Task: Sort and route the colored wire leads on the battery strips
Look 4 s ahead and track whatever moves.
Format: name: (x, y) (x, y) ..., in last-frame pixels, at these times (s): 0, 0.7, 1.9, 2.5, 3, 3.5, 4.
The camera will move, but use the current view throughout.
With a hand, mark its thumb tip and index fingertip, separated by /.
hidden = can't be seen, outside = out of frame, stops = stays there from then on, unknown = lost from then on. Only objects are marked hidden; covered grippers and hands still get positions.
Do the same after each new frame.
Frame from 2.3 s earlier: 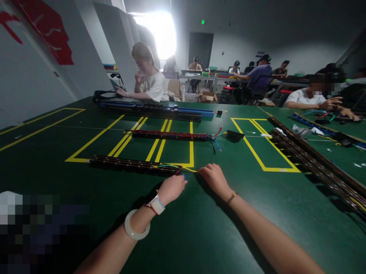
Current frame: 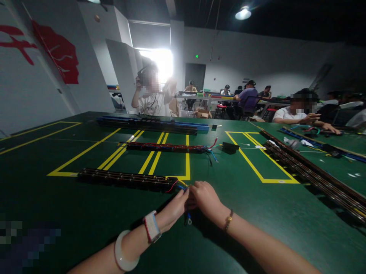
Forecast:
left hand: (190, 189)/(195, 189) (187, 191)/(191, 192) (187, 191)/(194, 190) (191, 194)/(195, 189) (191, 194)/(194, 189) (185, 195)/(183, 205) (189, 203)/(177, 209)
right hand: (192, 193)/(191, 193) (192, 196)/(194, 191) (195, 202)/(188, 200) (158, 178)/(161, 178) (171, 181)/(169, 170) (195, 186)/(194, 186) (195, 187)/(195, 186)

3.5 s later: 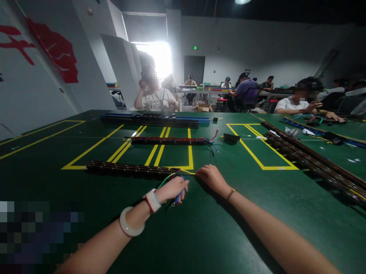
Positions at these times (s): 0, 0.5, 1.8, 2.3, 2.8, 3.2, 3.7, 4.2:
left hand: (189, 182)/(187, 191) (193, 188)/(183, 193) (193, 190)/(189, 194) (182, 201)/(182, 186) (188, 187)/(185, 188) (190, 187)/(186, 189) (192, 180)/(194, 181) (192, 178)/(195, 179)
right hand: (198, 175)/(197, 175) (198, 175)/(198, 175) (201, 171)/(199, 172) (150, 245)/(157, 199) (181, 185)/(182, 167) (193, 184)/(194, 180) (191, 185)/(191, 177) (191, 185)/(190, 179)

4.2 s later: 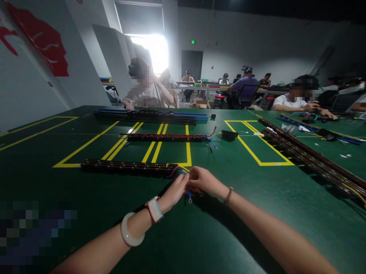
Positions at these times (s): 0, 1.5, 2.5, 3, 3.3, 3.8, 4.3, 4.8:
right hand: (189, 182)/(189, 176) (198, 167)/(203, 169) (186, 167)/(184, 166) (161, 166)/(163, 168) (161, 167)/(163, 168) (192, 171)/(190, 169) stops

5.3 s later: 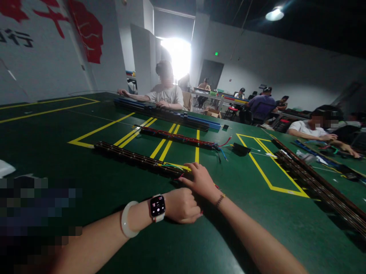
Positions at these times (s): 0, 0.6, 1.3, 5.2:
dark battery strip with blue, green, yellow and red leads: (142, 161) (171, 151) (173, 141) (174, 143)
dark battery strip with two yellow leads: (316, 193) (316, 193) (316, 193) (160, 175)
left hand: (201, 216)/(192, 214) (201, 214)/(191, 211) (199, 208)/(191, 208) outside
right hand: (181, 179)/(185, 167) (201, 158)/(205, 153) (204, 154)/(206, 146) (204, 193)/(203, 192)

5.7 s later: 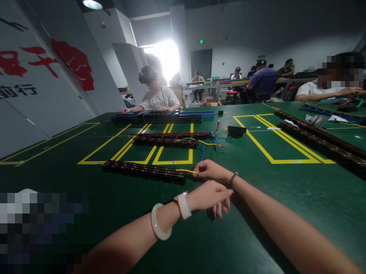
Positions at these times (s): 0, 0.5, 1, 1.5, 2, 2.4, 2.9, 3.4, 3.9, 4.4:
left hand: (235, 191)/(229, 208) (194, 170)/(203, 173) (194, 172)/(200, 178) (195, 172)/(201, 178) (196, 174)/(202, 181) (197, 178)/(198, 187) (198, 182)/(190, 191) (200, 179)/(199, 194) (196, 175)/(203, 184) (191, 172)/(195, 176)
right hand: (195, 177)/(195, 176) (195, 175)/(197, 176) (198, 180)/(204, 178) (204, 174)/(206, 177) (200, 164)/(203, 164) (203, 157)/(203, 158) (196, 166)/(196, 161) (200, 177)/(202, 173) (199, 176)/(201, 177) (195, 182)/(195, 181)

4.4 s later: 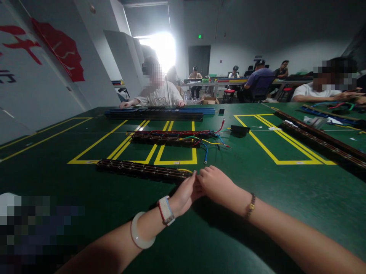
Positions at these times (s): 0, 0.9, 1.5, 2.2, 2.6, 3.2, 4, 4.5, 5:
left hand: (197, 173)/(202, 178) (199, 175)/(205, 181) (196, 180)/(192, 190) (202, 183)/(196, 188) (202, 180)/(200, 194) (197, 172)/(202, 175) (198, 174)/(204, 179) (199, 176)/(203, 182) (198, 177)/(197, 187)
right hand: (201, 183)/(201, 183) (205, 166)/(206, 167) (204, 166)/(203, 166) (201, 169)/(197, 165) (201, 179)/(200, 174) (200, 178)/(201, 179) (207, 180)/(208, 183) (205, 166)/(205, 167) (202, 166)/(204, 166)

